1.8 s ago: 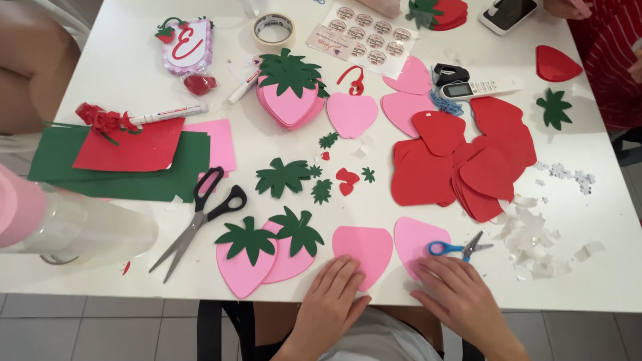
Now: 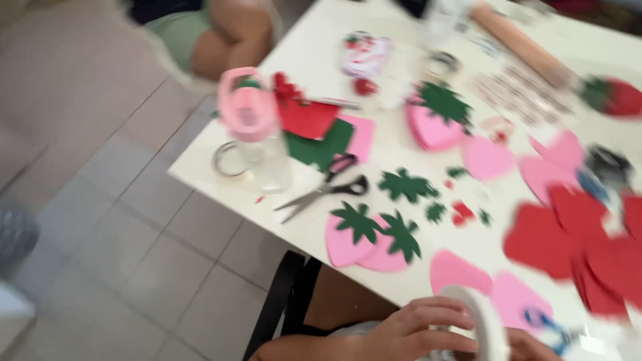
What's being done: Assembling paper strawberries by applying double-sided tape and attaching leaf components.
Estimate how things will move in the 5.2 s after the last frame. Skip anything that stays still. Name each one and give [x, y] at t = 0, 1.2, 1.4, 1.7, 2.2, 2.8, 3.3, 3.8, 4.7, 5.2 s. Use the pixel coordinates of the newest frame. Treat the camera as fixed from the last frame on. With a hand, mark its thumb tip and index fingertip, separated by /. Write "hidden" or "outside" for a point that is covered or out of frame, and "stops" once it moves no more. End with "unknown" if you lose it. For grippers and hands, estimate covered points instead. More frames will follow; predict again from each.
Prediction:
small blue-handled scissors: [554, 331] outside [561, 358] outside outside outside outside outside outside outside
white double-sided tape roll: [473, 326] outside outside outside outside outside outside outside outside outside
left hand: outside/[468, 343] outside/[464, 359] outside outside/[465, 357] outside [463, 358]/[465, 358] [466, 354]/[468, 348] [466, 355]/[468, 348] [460, 351]/[454, 350] [448, 339]/[447, 326]
right hand: outside/[477, 353] outside/[576, 360] outside/[564, 359] outside outside outside outside outside outside outside

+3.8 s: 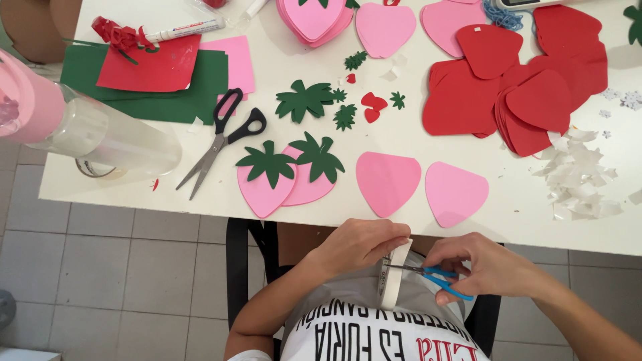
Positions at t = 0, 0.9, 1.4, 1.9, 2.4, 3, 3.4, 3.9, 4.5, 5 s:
small blue-handled scissors: [431, 276] [449, 279] [537, 213] [527, 192] [532, 194] stops
white double-sided tape roll: [392, 276] [395, 275] [393, 272] [393, 266] stops
cut strip of double-sided tape: hidden hidden [397, 221] [399, 218] [401, 205] [396, 171] [388, 167] [387, 173] stops
left hand: [403, 243]/[406, 235] [400, 241]/[397, 241] [386, 235]/[384, 223] [406, 242]/[391, 217] [392, 228]/[389, 201] [387, 199]/[365, 165] [388, 196]/[380, 168] [389, 195]/[391, 173] [403, 200]/[397, 174] [396, 209]/[390, 179]
right hand: [435, 302]/[429, 281] [455, 287]/[445, 248] [520, 231]/[542, 205] [529, 214]/[535, 215] [420, 214]/[422, 200] [411, 177]/[412, 178] [399, 170]/[407, 174] [435, 175]/[446, 165] [415, 199]/[404, 176] [412, 197]/[400, 171]

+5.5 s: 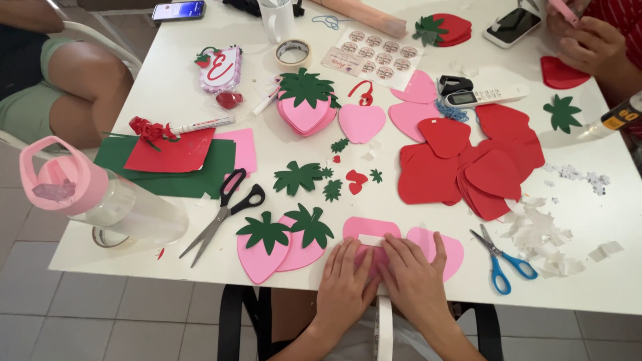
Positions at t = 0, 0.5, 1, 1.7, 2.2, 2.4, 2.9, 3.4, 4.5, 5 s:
darker pink strawberry cutout: [371, 237] [368, 236] [384, 232] [377, 227] [374, 228] [374, 229] [375, 230] [377, 233] [365, 241] [365, 241]
light pink strawberry cutout: [440, 252] [440, 252] [440, 252] [440, 252] [440, 252] [440, 252] [440, 252] [440, 252] [433, 248] [381, 241]
cut strip of double-sided tape: [371, 241] [371, 237] [385, 233] hidden hidden hidden [380, 237] [380, 236] [371, 243] hidden
white tape backing paper: hidden hidden hidden hidden hidden hidden [382, 236] [470, 224] hidden hidden
left hand: [378, 273]/[371, 250] [372, 269]/[363, 243] [372, 243]/[370, 231] [374, 249]/[375, 236] [373, 251]/[375, 236] [373, 251]/[377, 238] [371, 249]/[370, 241] [363, 244]/[354, 232] [373, 272]/[355, 237] [380, 284]/[352, 231]
right hand: [382, 260]/[384, 240] [378, 242]/[378, 212] [394, 237]/[414, 210] [380, 238]/[381, 238] [380, 238]/[383, 241] [382, 238]/[384, 240] [379, 240]/[381, 243] [476, 231]/[473, 228] [443, 250]/[455, 244] [402, 230]/[399, 219]

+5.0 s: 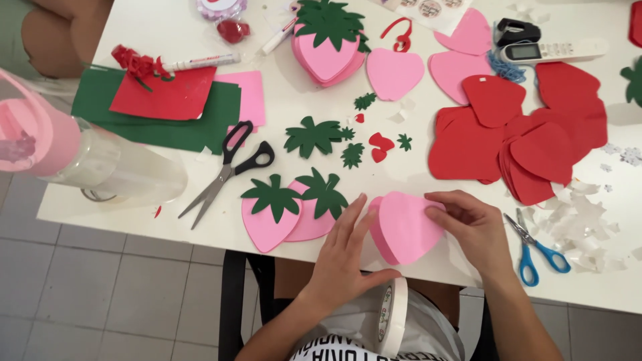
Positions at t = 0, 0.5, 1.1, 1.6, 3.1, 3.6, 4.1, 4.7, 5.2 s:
left hand: [402, 273]/[376, 212] [398, 267]/[378, 212] [396, 266]/[387, 255] [399, 263]/[394, 254] [402, 247]/[403, 235] [407, 240]/[408, 227] [412, 258]/[422, 223] [414, 261]/[427, 227] [412, 261]/[425, 230]
right hand: [430, 211]/[428, 198] [419, 212]/[417, 202] [420, 211]/[417, 203] [420, 212]/[417, 203] [414, 210]/[422, 193] unknown

